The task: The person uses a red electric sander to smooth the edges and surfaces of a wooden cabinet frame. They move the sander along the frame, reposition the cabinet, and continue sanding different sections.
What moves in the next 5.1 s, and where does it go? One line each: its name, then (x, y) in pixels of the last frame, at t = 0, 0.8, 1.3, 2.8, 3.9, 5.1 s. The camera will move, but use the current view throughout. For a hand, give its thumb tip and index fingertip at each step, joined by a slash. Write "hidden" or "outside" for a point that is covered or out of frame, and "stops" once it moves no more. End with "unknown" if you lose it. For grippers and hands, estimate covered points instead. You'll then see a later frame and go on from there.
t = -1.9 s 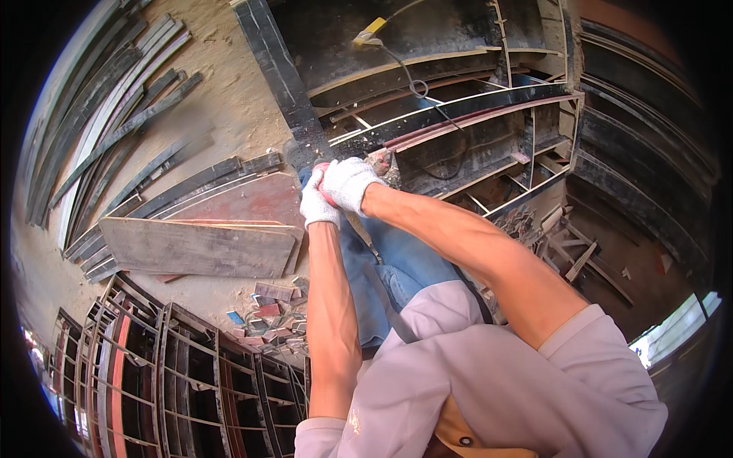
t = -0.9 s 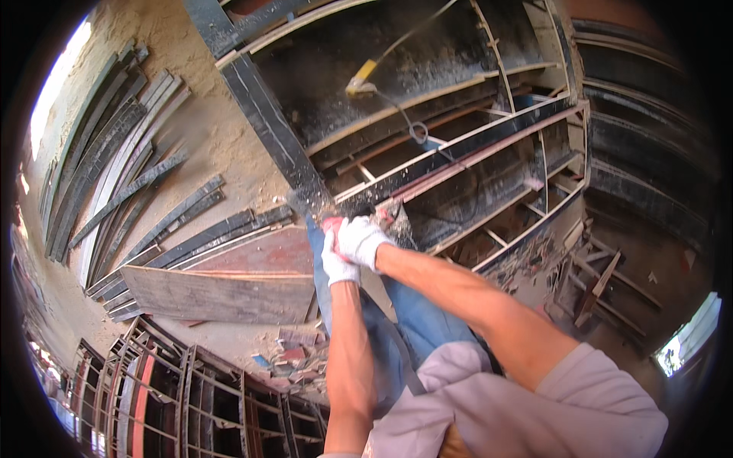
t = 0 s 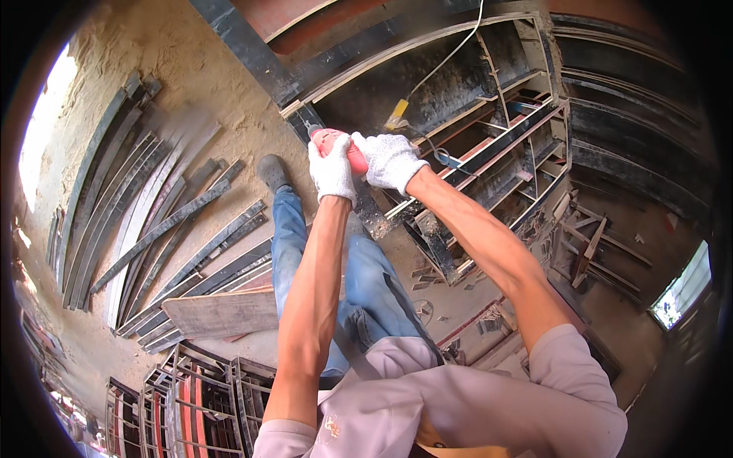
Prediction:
red corded power tool: (337, 147) (318, 138) (317, 138) (315, 124) (290, 95) (295, 94)
left hand: (347, 139)/(322, 133) (320, 129)/(311, 127) (313, 137)/(312, 136) (316, 115)/(304, 118) (280, 83)/(297, 79) (303, 82)/(293, 82)
right hand: (370, 163)/(361, 136) (338, 145)/(340, 142) (334, 147)/(338, 145) (345, 132)/(337, 106) (292, 87)/(301, 84) (323, 100)/(319, 78)

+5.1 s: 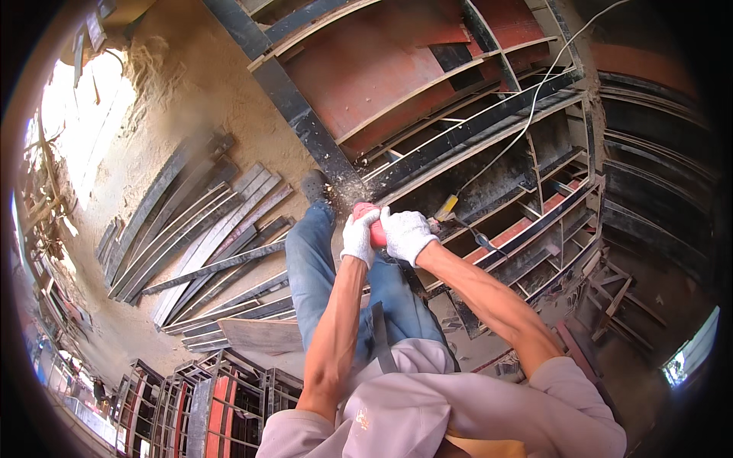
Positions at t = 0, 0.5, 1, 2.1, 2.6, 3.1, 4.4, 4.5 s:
red corded power tool: (370, 222) (283, 97) (275, 84) (272, 88) (269, 91) (270, 87) (259, 46) (257, 47)
left hand: (376, 212)/(368, 205) (289, 83)/(278, 93) (280, 71)/(273, 91) (277, 91)/(287, 94) (268, 93)/(282, 90) (271, 92)/(287, 86) (262, 32)/(256, 54) (261, 35)/(255, 54)
right hand: (392, 234)/(390, 210) (310, 106)/(308, 83) (294, 83)/(294, 67) (273, 79)/(282, 76) (272, 79)/(283, 75) (266, 75)/(279, 78) (278, 42)/(280, 30) (276, 42)/(278, 30)

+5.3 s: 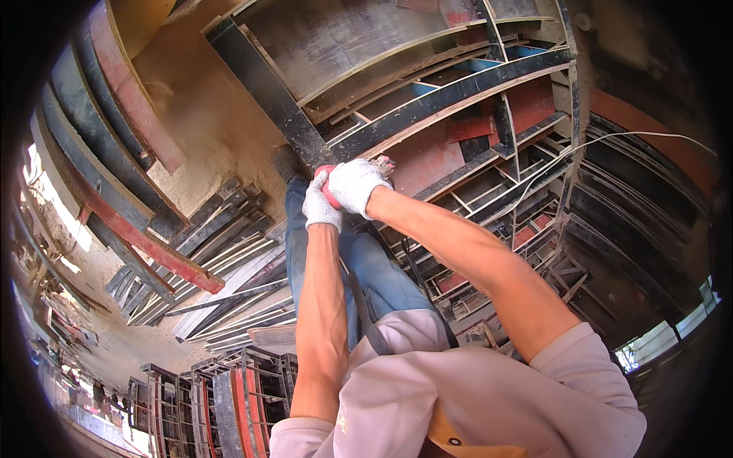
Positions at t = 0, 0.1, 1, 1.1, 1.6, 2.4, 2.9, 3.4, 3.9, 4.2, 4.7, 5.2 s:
red corded power tool: (328, 181) (326, 186) (334, 178) (336, 183) (347, 199) (393, 186) (320, 135) (362, 163) (359, 121) (311, 76) (231, 47) (229, 45)
left hand: (326, 172)/(329, 169) (328, 174)/(328, 169) (333, 165)/(335, 161) (331, 169)/(338, 162) (347, 185)/(339, 178) (187, 130)/(177, 119) (174, 158)/(183, 141) (97, 237)/(94, 233) (114, 185)/(112, 176) (112, 198)/(110, 187) (228, 33)/(224, 55) (227, 34)/(224, 54)
right hand: (340, 190)/(341, 184) (342, 192)/(344, 186) (353, 185)/(350, 175) (346, 186)/(345, 177) (374, 214)/(372, 193) (395, 226)/(409, 215) (336, 185)/(347, 175) (372, 198)/(381, 186) (370, 162)/(386, 137) (334, 104)/(346, 80) (262, 58)/(260, 32) (252, 49)/(253, 30)

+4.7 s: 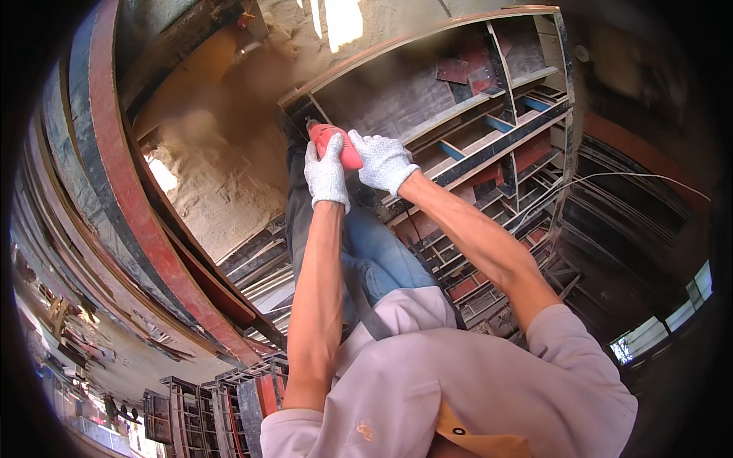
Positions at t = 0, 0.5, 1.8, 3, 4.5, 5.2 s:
red corded power tool: (332, 143) (326, 137) (306, 122) (319, 142) (466, 364) (456, 364)
left hand: (335, 136)/(316, 140) (327, 129)/(310, 134) (302, 119)/(304, 115) (318, 132)/(316, 131) (474, 372)/(468, 353) (463, 367)/(458, 359)
right hand: (365, 163)/(357, 133) (355, 153)/(349, 128) (313, 126)/(318, 123) (345, 155)/(335, 125) (442, 423)/(442, 412) (450, 437)/(451, 427)

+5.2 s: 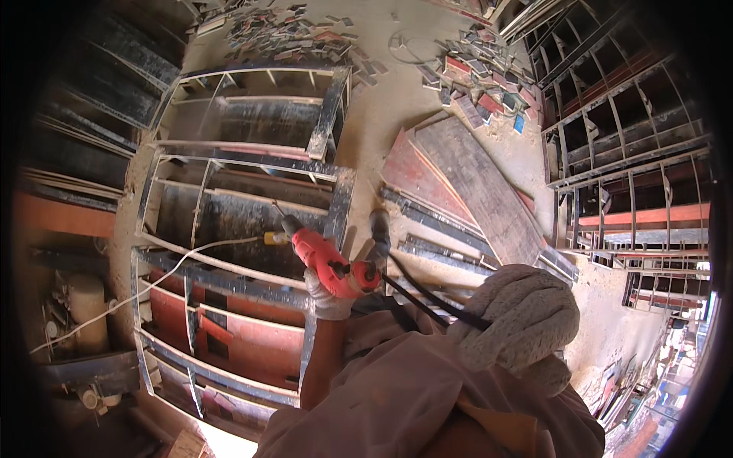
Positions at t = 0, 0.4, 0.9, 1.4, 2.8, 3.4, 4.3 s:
red corded power tool: (323, 261) (295, 114) outside outside hidden (73, 147) (79, 237)
left hand: (306, 272)/(319, 237) (285, 113)/(291, 103) outside outside unknown
right hand: (513, 348)/(463, 310) (487, 26)/(466, 39) outside outside (119, 33)/(116, 42) (46, 123)/(49, 123) (66, 249)/(67, 244)

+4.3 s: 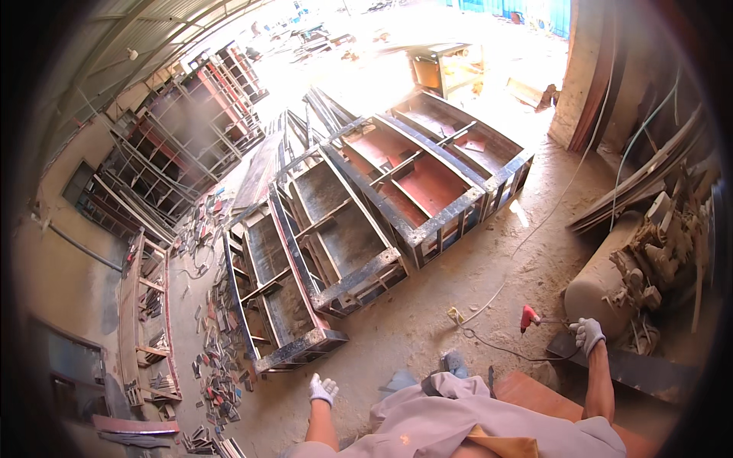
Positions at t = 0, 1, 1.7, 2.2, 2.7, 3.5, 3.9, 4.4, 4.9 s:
left hand: (314, 370)/(321, 375) (313, 449)/(316, 451) (257, 444)/(259, 444) (163, 363)/(164, 363) (165, 336)/(166, 337) (137, 263)/(137, 263) (133, 243)/(134, 242) (141, 238)/(142, 236) (141, 237)/(142, 235)
right hand: (583, 321)/(577, 327) (388, 363)/(390, 366) (202, 346)/(207, 349) (209, 334)/(212, 337) (154, 268)/(157, 269) (175, 249)/(178, 248) (150, 216)/(152, 218) (147, 236)/(148, 236) (139, 236)/(140, 237)

